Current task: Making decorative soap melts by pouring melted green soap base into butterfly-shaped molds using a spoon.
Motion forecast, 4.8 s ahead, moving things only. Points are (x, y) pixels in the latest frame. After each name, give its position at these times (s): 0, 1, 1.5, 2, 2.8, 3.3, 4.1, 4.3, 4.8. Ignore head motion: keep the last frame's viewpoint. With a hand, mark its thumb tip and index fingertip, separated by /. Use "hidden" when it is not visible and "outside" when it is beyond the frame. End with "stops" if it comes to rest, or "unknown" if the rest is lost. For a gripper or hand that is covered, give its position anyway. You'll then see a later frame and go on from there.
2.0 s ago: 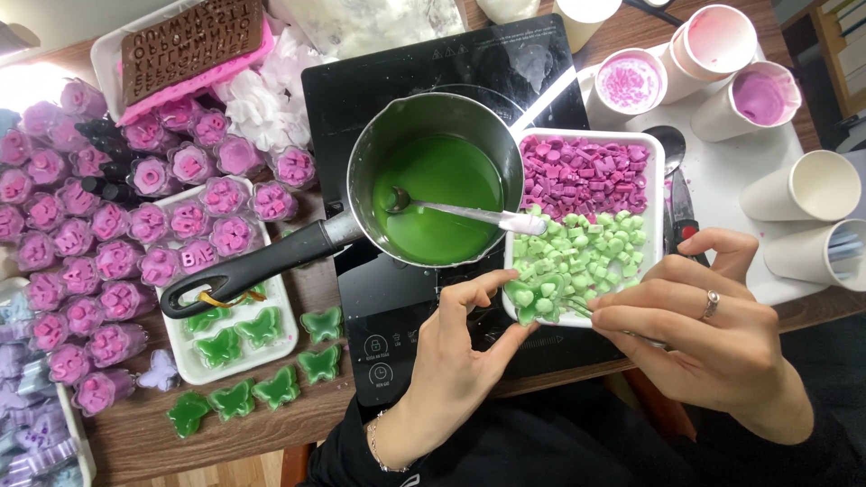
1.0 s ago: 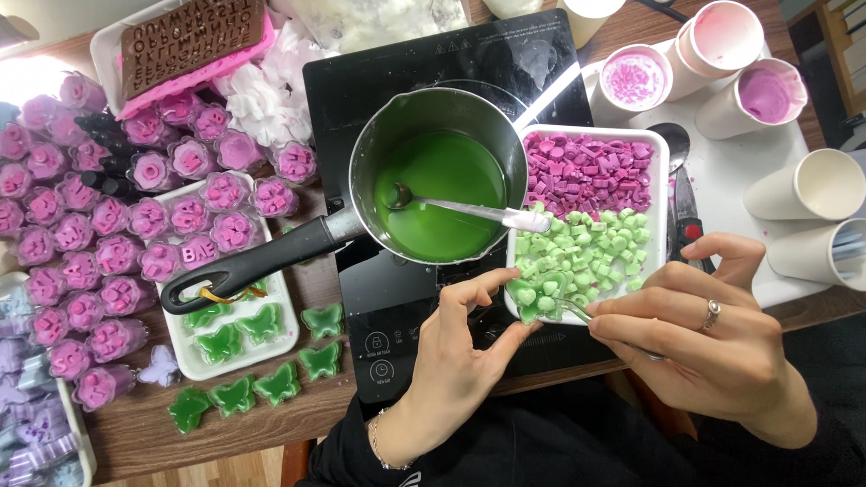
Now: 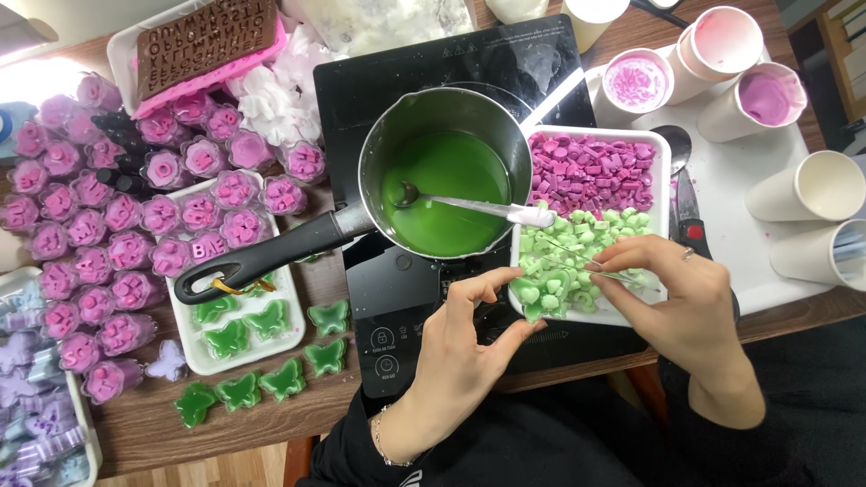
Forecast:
green butterfly mold topped with pale green pieces: (543, 295) (506, 312) (406, 337) (318, 324) (309, 295) (314, 289) (323, 285) stops
metal tweezers: (585, 268) (605, 272) (615, 274) stops
left hand: (539, 328)/(501, 273) (504, 343)/(463, 291) (406, 367)/(353, 328) (324, 347)/(273, 313) (304, 306)/(274, 283) (307, 293)/(295, 272) (303, 312)/(292, 292) (297, 328)/(286, 309) (298, 334)/(290, 310)
right hand: (595, 276)/(605, 265) (527, 342)/(526, 283) (426, 364)/(415, 313) (337, 346)/(327, 307) (320, 333)/(309, 300) (320, 337)/(313, 308) (323, 334)/(313, 308) (325, 341)/(315, 309) (347, 332)/(334, 297)

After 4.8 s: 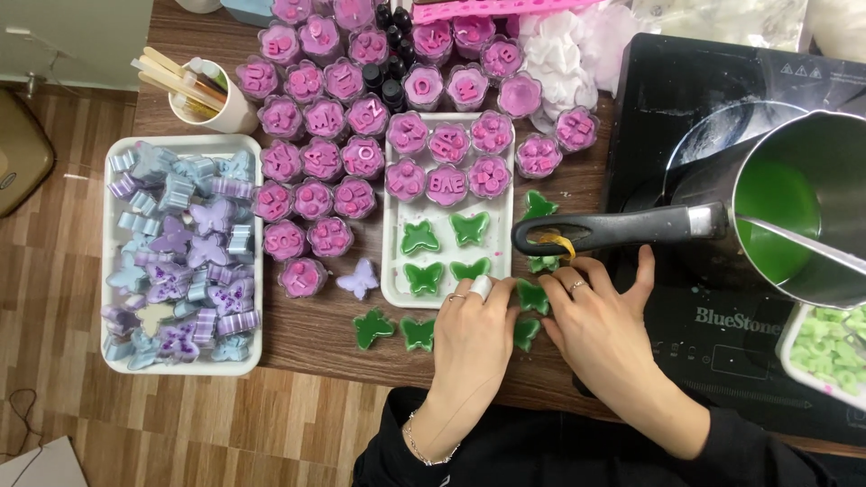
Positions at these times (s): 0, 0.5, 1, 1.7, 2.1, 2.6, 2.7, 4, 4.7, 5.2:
plain green butterfly mold: (532, 296) (533, 295) (547, 314) (639, 360) (715, 388) (788, 387) (790, 383) (729, 345) (720, 329) (719, 337)
long metal spoon with white-wrapped handle: (807, 241) (807, 241) (807, 241) (807, 241) (807, 241) (807, 241) (807, 241) (821, 245) outside outside
left hand: (513, 308)/(512, 281) (512, 310)/(511, 283) (537, 339)/(527, 287) (629, 385)/(623, 335) (716, 428)/(705, 357) (802, 430)/(799, 352) (804, 423)/(800, 342) (736, 374)/(721, 321) (729, 358)/(713, 304) (722, 366)/(713, 307)
right hand: (547, 320)/(548, 279) (546, 314)/(548, 282) (557, 335)/(562, 301) (648, 388)/(724, 371) (725, 423)/(833, 403) (799, 426)/outside (800, 423)/outside outside outside outside

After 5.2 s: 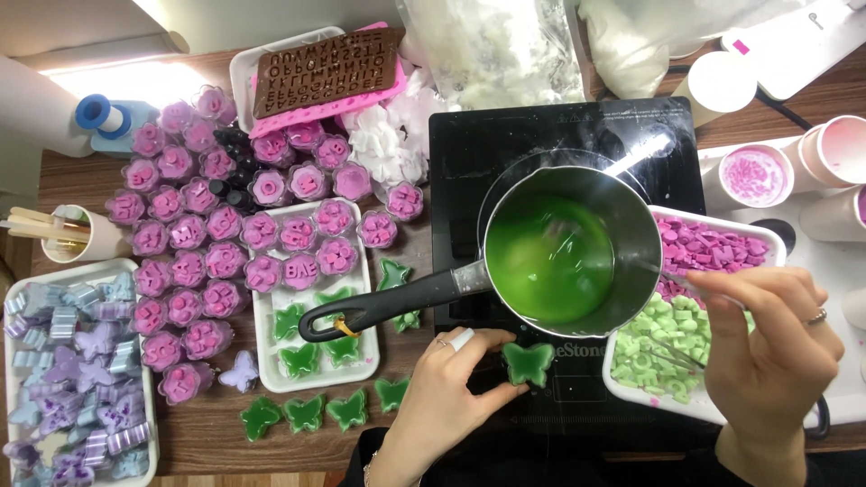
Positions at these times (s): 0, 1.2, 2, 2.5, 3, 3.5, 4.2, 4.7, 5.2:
long metal spoon with white-wrapped handle: (636, 260) (630, 299) (633, 271) (627, 316) (625, 286) (646, 267) (642, 275) (645, 262) (605, 315)
right hand: (705, 289)/(699, 277) (701, 304)/(693, 299) (696, 291)/(693, 287) (687, 317)/(677, 315) (662, 309)/(655, 291) (709, 286)/(705, 284) (734, 295)/(725, 302) (727, 294)/(715, 292) (690, 314)/(681, 318)

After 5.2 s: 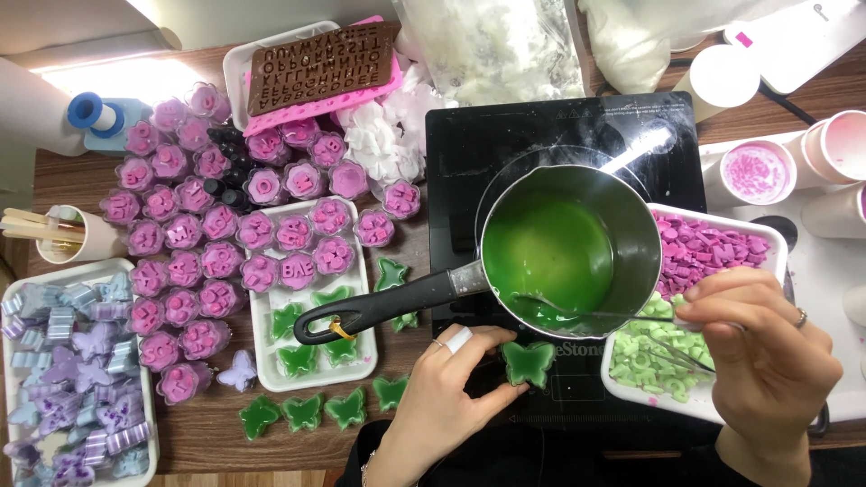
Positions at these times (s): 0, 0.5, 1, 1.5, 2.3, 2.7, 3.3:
long metal spoon with white-wrapped handle: (609, 314) (652, 262) (650, 269) (649, 274) (642, 284) (623, 291) (636, 313)
right hand: (698, 314)/(688, 317) (755, 305)/(741, 301) (749, 297)/(735, 295) (749, 300)/(734, 294) (743, 277)/(723, 284) (714, 275)/(697, 281) (774, 314)/(742, 311)

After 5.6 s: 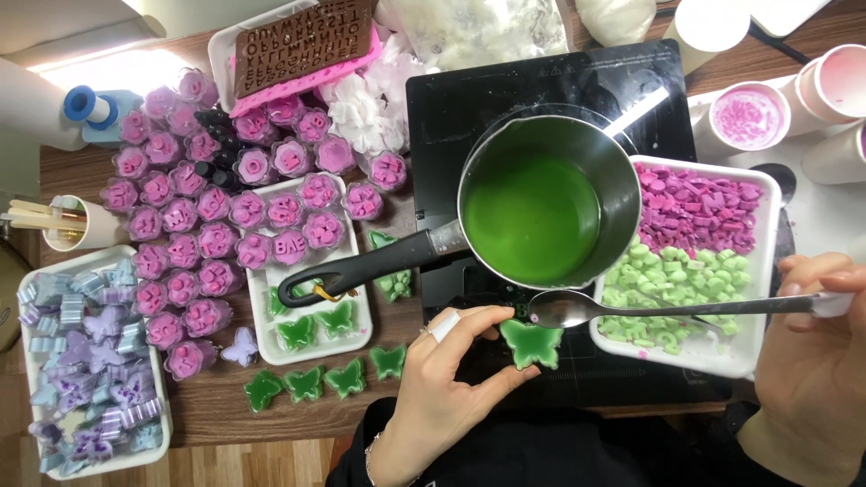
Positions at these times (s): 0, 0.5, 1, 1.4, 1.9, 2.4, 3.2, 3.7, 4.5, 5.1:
plain green butterfly mold: (532, 344) (652, 399) (797, 419) outside outside (842, 431) (597, 381) (480, 367) (428, 380) (414, 403)
long metal spoon with white-wrapped handle: hidden hidden hidden outside outside outside (762, 345) (675, 288) (559, 280) (568, 289)
left hand: (533, 373)/(510, 311) (640, 423)/(622, 356) (768, 446)/(761, 377) (856, 481)/(862, 407) (855, 476)/(863, 403) (803, 455)/(802, 386) (600, 412)/(570, 351) (486, 393)/(460, 348) (439, 403)/(409, 361) (428, 427)/(393, 380)

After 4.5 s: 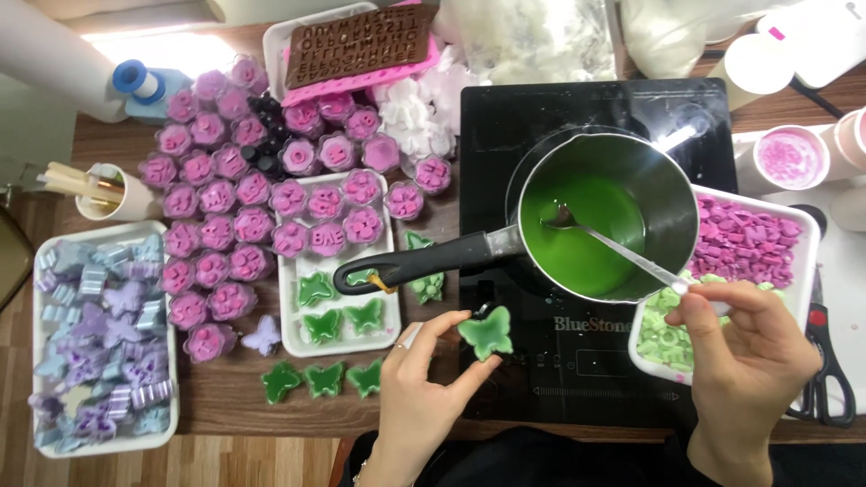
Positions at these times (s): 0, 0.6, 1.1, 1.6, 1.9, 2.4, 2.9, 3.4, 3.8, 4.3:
plain green butterfly mold: (486, 333) (473, 352) (409, 360) (405, 337) (414, 325) (416, 321) (395, 323) (395, 323) (395, 323) hidden
left hand: (491, 360)/(464, 315) (481, 381)/(451, 330) (419, 380)/(394, 336) (410, 353)/(390, 315) (414, 346)/(396, 306) (414, 338)/(401, 305) (393, 354)/(379, 325) (324, 344)/(299, 326) (310, 232)/(287, 207) (370, 124)/(353, 113)
right hand: (690, 294)/(695, 291) (575, 361)/(582, 348) (435, 386)/(416, 332) (421, 357)/(411, 321) (431, 341)/(425, 308) (439, 334)/(431, 301) (427, 377)/(416, 335) (501, 441)/(493, 404) (438, 248)/(437, 229) (423, 124)/(416, 106)

